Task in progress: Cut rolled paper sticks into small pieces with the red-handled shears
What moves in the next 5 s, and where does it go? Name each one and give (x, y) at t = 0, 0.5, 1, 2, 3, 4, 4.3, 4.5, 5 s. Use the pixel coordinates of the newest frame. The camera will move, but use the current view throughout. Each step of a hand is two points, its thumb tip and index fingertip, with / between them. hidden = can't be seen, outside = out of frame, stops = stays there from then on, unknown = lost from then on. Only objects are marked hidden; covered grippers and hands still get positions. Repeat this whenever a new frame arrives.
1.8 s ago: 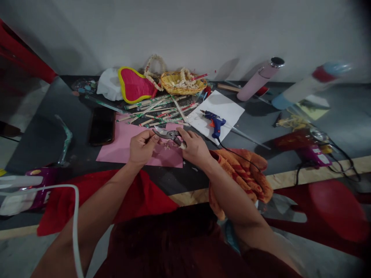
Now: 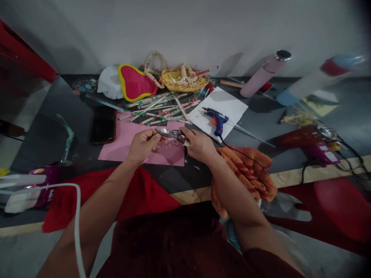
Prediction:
red-handled shears: (177, 134) (176, 137) (184, 130) (197, 130) stops
short rolled paper stick: (159, 134) (159, 139) (136, 127) (172, 145) (173, 144) (168, 137) stops
left hand: (162, 135)/(164, 139) (162, 138)/(162, 143) (144, 134)/(144, 138) (171, 146)/(171, 144) (171, 145)/(172, 145) (167, 141)/(167, 137) stops
right hand: (186, 142)/(180, 129) (188, 141)/(180, 129) (189, 138)/(185, 120) (176, 144)/(173, 148) (177, 143)/(176, 149) (180, 139)/(176, 138) (178, 142)/(172, 142) (178, 145)/(172, 146) (179, 144)/(172, 141)

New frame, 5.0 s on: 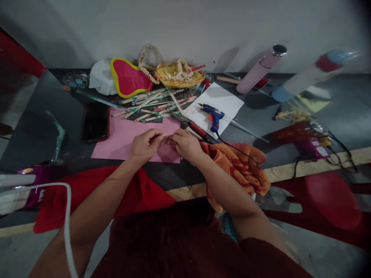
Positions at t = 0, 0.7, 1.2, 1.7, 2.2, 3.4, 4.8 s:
red-handled shears: (191, 126) (191, 126) (191, 126) (191, 126) (191, 126) (191, 126) (206, 109)
short rolled paper stick: (163, 135) (166, 139) (166, 139) (166, 139) (166, 138) (166, 139) (155, 129)
left hand: (162, 137)/(163, 134) (166, 140)/(167, 138) (166, 140)/(167, 139) (165, 141)/(167, 139) (165, 141)/(166, 138) (165, 141)/(166, 139) (156, 130)/(155, 130)
right hand: (174, 141)/(168, 138) (168, 139)/(170, 139) (168, 141)/(169, 140) (168, 140)/(169, 139) (168, 140)/(169, 140) (168, 140)/(169, 140) (190, 125)/(195, 127)

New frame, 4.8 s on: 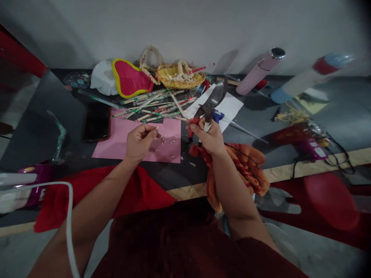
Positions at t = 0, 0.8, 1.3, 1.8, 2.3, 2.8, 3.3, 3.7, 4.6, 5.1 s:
red-handled shears: (206, 110) (172, 130) (172, 130) (172, 133) (172, 132) (173, 135) (173, 132) (175, 134) (175, 133) (175, 130)
short rolled paper stick: (156, 129) (153, 128) (153, 130) (156, 134) (157, 131) (158, 139) (159, 133) (159, 136) (159, 136) (158, 132)
left hand: (157, 130)/(157, 130) (158, 130)/(157, 130) (160, 132)/(158, 132) (162, 135)/(160, 136) (162, 134)/(159, 135) (162, 139)/(161, 139) (162, 135)/(159, 136) (162, 138)/(164, 142) (162, 138)/(167, 142) (161, 133)/(164, 135)
right hand: (191, 126)/(196, 127) (179, 140)/(174, 131) (178, 140)/(174, 133) (178, 141)/(175, 123) (180, 137)/(176, 126) (178, 141)/(174, 124) (181, 137)/(176, 127) stops

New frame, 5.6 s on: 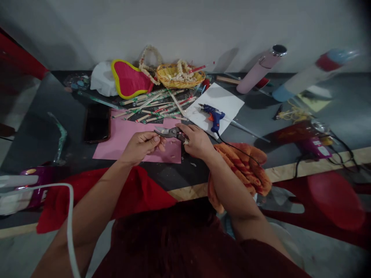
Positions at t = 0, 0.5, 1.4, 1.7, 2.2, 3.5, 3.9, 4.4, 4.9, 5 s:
red-handled shears: (176, 134) (176, 132) (180, 130) (193, 123) (191, 126) stops
short rolled paper stick: (159, 137) (158, 135) (144, 128) (163, 133) (170, 141) (160, 133) (162, 134) (166, 138) stops
left hand: (162, 137)/(164, 141) (161, 137)/(166, 140) (150, 134)/(153, 139) (163, 136)/(167, 138) (167, 143)/(168, 141) (159, 135)/(161, 133) (161, 136)/(162, 134) (165, 140)/(166, 137) (168, 142)/(169, 140) (168, 142)/(169, 140)
right hand: (185, 138)/(176, 125) (185, 138)/(177, 124) (186, 135)/(181, 119) (186, 133)/(195, 117) (175, 135)/(173, 145) (175, 144)/(171, 143) (180, 140)/(174, 140) (174, 140)/(172, 139) stops

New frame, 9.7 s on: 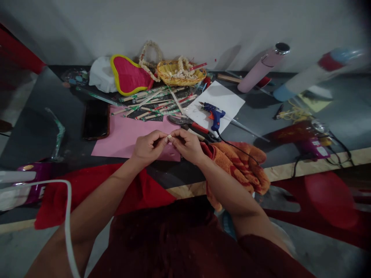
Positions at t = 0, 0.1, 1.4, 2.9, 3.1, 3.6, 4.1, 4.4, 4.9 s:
red-handled shears: (191, 124) (191, 124) (198, 114) (172, 130) stops
short rolled paper stick: (168, 137) (168, 138) (159, 128) (150, 124) (152, 124) (153, 126) (154, 127) (153, 127) (154, 132)
left hand: (167, 140)/(168, 138) (166, 140)/(168, 138) (161, 130)/(162, 131) (151, 122)/(153, 124) (154, 124)/(156, 127) (156, 126)/(157, 130) (157, 127)/(158, 134) (156, 127)/(157, 133) (157, 130)/(157, 137)
right hand: (170, 139)/(169, 139) (170, 138)/(169, 138) (191, 125)/(194, 124) (179, 138)/(177, 134) (178, 138)/(175, 133) (179, 138)/(176, 133) (179, 141)/(175, 124) (178, 137)/(174, 126) (181, 137)/(174, 123)

